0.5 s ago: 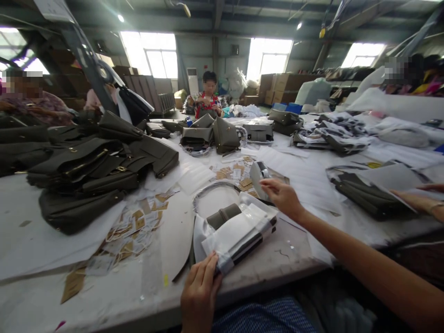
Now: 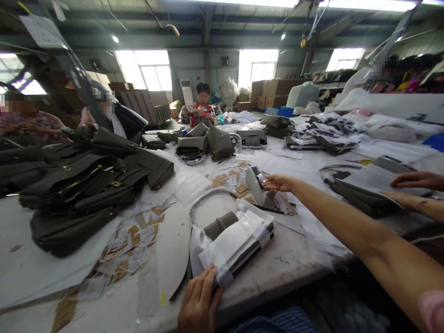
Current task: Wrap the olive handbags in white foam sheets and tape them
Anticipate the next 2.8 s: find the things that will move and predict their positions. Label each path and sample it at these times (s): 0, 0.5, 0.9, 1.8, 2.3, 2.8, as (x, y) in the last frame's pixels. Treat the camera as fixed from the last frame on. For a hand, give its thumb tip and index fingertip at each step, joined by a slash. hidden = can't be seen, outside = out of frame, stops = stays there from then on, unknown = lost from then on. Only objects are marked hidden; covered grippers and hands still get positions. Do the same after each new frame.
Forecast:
strip of clear tape: (262, 182) (276, 202) (275, 196) (277, 202) (287, 215) (222, 273)
right hand: (264, 177)/(262, 179) (278, 198)/(280, 205) (276, 198)/(280, 203) (276, 202)/(282, 209) (287, 219)/(287, 217) (231, 272)/(236, 270)

